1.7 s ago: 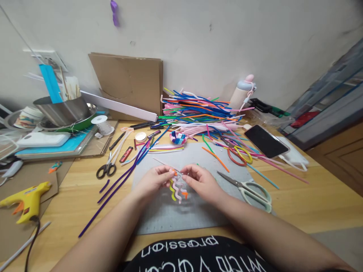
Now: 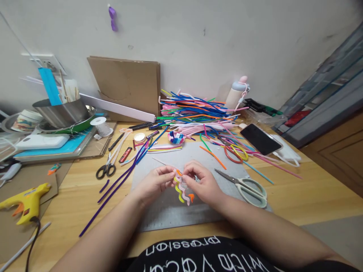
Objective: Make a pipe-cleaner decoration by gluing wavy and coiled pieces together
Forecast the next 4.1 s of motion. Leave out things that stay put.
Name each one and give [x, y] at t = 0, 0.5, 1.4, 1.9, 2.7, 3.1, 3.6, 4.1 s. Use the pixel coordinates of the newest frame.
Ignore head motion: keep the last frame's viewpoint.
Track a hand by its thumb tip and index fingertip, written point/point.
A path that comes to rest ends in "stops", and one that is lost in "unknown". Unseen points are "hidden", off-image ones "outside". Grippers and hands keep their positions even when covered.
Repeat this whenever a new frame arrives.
bunch of wavy yellow, pink and white pipe cleaners: [181, 189] [181, 189] [180, 191] [171, 177] [170, 174] [179, 187] [175, 184] [177, 187]
orange-tipped coiled wire piece: [186, 186] [185, 187] [183, 188] [175, 176] [176, 172] [184, 186] [189, 176] [192, 186]
left hand: [178, 175]/[178, 174] [178, 174]/[178, 173] [178, 174]/[177, 176] [165, 166]/[165, 165] [163, 162]/[162, 164] [175, 174]/[174, 175] [172, 171]/[173, 170] [174, 177]/[174, 171]
right hand: [184, 176]/[184, 180] [183, 178]/[183, 182] [184, 178]/[181, 177] [188, 174]/[188, 176] [186, 180]/[183, 180] [187, 178]/[186, 175] [186, 170]/[186, 170] [184, 179]/[183, 181]

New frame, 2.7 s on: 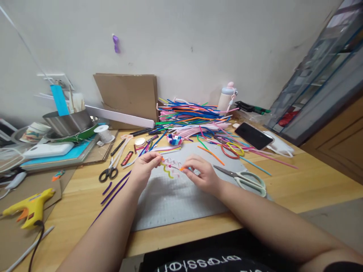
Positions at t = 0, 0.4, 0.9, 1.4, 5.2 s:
bunch of wavy yellow, pink and white pipe cleaners: [170, 168] [179, 180] [175, 178] [177, 181] [145, 209]
orange-tipped coiled wire piece: [175, 165] [183, 178] [189, 170] [192, 181] [171, 173]
yellow hot glue gun: [32, 206] [32, 206] [32, 206] [32, 206] [131, 176]
left hand: [163, 157]/[162, 159] [175, 168]/[173, 169] [172, 165]/[173, 166] [174, 171]/[174, 166] [138, 205]/[142, 207]
right hand: [185, 171]/[182, 172] [186, 170]/[184, 167] [185, 164]/[185, 165] [184, 175]/[183, 177] [172, 180]/[168, 168]

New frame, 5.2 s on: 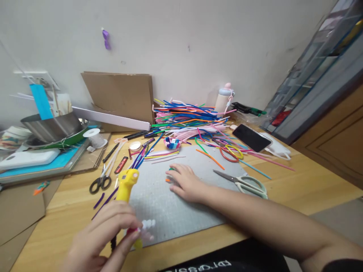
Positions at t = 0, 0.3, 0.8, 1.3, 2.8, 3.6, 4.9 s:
bunch of wavy yellow, pink and white pipe cleaners: [143, 233] [165, 207] [230, 216] [176, 193] [170, 198] [169, 199] [164, 195]
orange-tipped coiled wire piece: [170, 181] [174, 187] stops
yellow hot glue gun: [126, 187] [144, 165] [214, 156] [272, 137] [193, 181] [196, 183] [197, 187]
left hand: [135, 229]/[139, 231] [158, 213]/[169, 213] [223, 219]/[234, 229] [170, 179]/[166, 176] [164, 185]/[164, 186] [164, 184]/[164, 186] [162, 182]/[162, 183]
right hand: [171, 189]/[167, 175] [184, 165]/[180, 177] [206, 166]/[194, 161] [254, 139]/[238, 143] [201, 194]/[194, 195] [204, 195]/[195, 197] [202, 197]/[194, 198]

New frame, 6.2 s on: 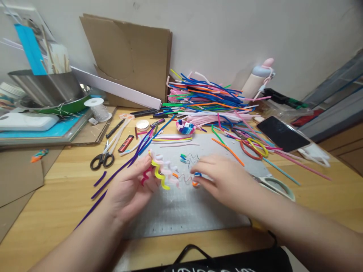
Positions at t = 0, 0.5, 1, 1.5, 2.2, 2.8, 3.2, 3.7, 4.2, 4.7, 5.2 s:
bunch of wavy yellow, pink and white pipe cleaners: [162, 172] [165, 176] [172, 187] [185, 205] [185, 212] [185, 214] stops
orange-tipped coiled wire piece: [186, 179] [198, 184] [232, 250] [211, 210] [198, 206] [206, 215] [206, 213] [210, 212] [199, 222] [194, 217] [195, 221]
left hand: [153, 160]/[153, 154] [158, 163]/[160, 157] [169, 169]/[170, 168] [182, 184]/[181, 187] [184, 188]/[183, 191] stops
right hand: [198, 179]/[195, 179] [195, 176]/[193, 182] [216, 233]/[219, 233] [210, 200]/[209, 203] [203, 197]/[202, 202] [207, 202]/[199, 205] [207, 197]/[202, 198] [203, 192]/[205, 194] [208, 203]/[204, 214] [199, 205]/[198, 216] [201, 205]/[198, 213]

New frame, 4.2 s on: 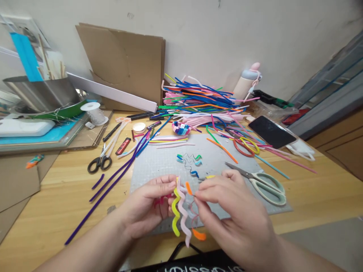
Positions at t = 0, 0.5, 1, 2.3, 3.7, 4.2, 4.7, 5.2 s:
bunch of wavy yellow, pink and white pipe cleaners: [180, 210] [180, 210] [180, 209] [181, 212] [183, 217] [186, 216] [185, 218] [184, 219]
orange-tipped coiled wire piece: [193, 212] [189, 209] [190, 212] [188, 204] [184, 197] [187, 200] [189, 206] [189, 207]
left hand: [178, 185]/[180, 187] [179, 184]/[180, 186] [177, 183]/[179, 186] [178, 187]/[182, 192] [180, 192]/[185, 197] [183, 193]/[186, 195] [183, 194]/[186, 198] [183, 194]/[185, 200]
right hand: [202, 196]/[198, 206] [194, 198]/[193, 208] [196, 198]/[192, 205] [197, 193]/[189, 198] [193, 195]/[184, 198] [188, 195]/[187, 198] [189, 197]/[185, 198] [188, 196]/[183, 200]

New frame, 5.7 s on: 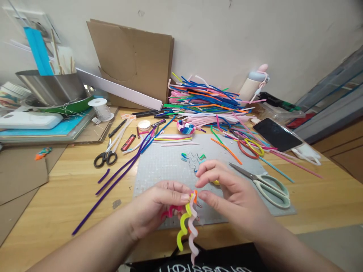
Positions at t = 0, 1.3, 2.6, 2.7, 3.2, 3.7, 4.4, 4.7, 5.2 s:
bunch of wavy yellow, pink and white pipe cleaners: [188, 223] [189, 220] [188, 205] [186, 205] [183, 195] [187, 214] [185, 205] [188, 207] [187, 213]
orange-tipped coiled wire piece: [196, 205] [194, 201] [193, 195] [192, 195] [195, 191] [194, 202] [190, 198] [190, 192] [194, 194]
left hand: [192, 199]/[197, 204] [189, 195]/[195, 200] [194, 187]/[189, 188] [193, 187]/[189, 187] [192, 190]/[191, 192] [196, 191]/[192, 193] [187, 178]/[185, 179] [189, 180]/[187, 183] [192, 185]/[189, 187]
right hand: [200, 191]/[199, 189] [203, 187]/[199, 179] [195, 188]/[197, 191] [195, 188]/[197, 191] [198, 189]/[200, 192] [197, 189]/[199, 194] [201, 191]/[199, 184] [193, 190]/[192, 188] [197, 188]/[196, 187]

